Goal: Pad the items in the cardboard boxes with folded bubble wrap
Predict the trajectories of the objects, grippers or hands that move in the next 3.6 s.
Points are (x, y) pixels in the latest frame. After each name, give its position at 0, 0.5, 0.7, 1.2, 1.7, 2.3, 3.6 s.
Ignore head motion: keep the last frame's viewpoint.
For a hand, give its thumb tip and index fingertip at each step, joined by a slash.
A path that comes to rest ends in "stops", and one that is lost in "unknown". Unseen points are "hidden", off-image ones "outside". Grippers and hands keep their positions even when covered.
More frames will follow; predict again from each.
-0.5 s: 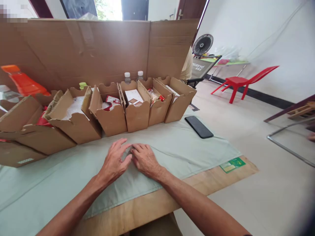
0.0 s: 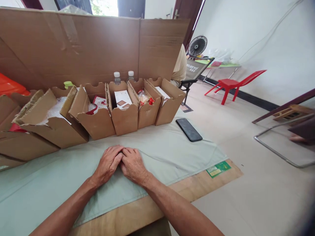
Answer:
clear bubble wrap sheet: hidden hidden hidden hidden hidden (131, 154) (113, 177)
left hand: (120, 153)/(125, 148) (120, 154)/(125, 150) (122, 157)/(125, 156) (121, 158)/(126, 157) (121, 157)/(125, 156) (120, 164)/(114, 139) (73, 185)/(81, 177)
right hand: (119, 161)/(117, 154) (124, 158)/(122, 158) (158, 114)/(152, 113) unknown

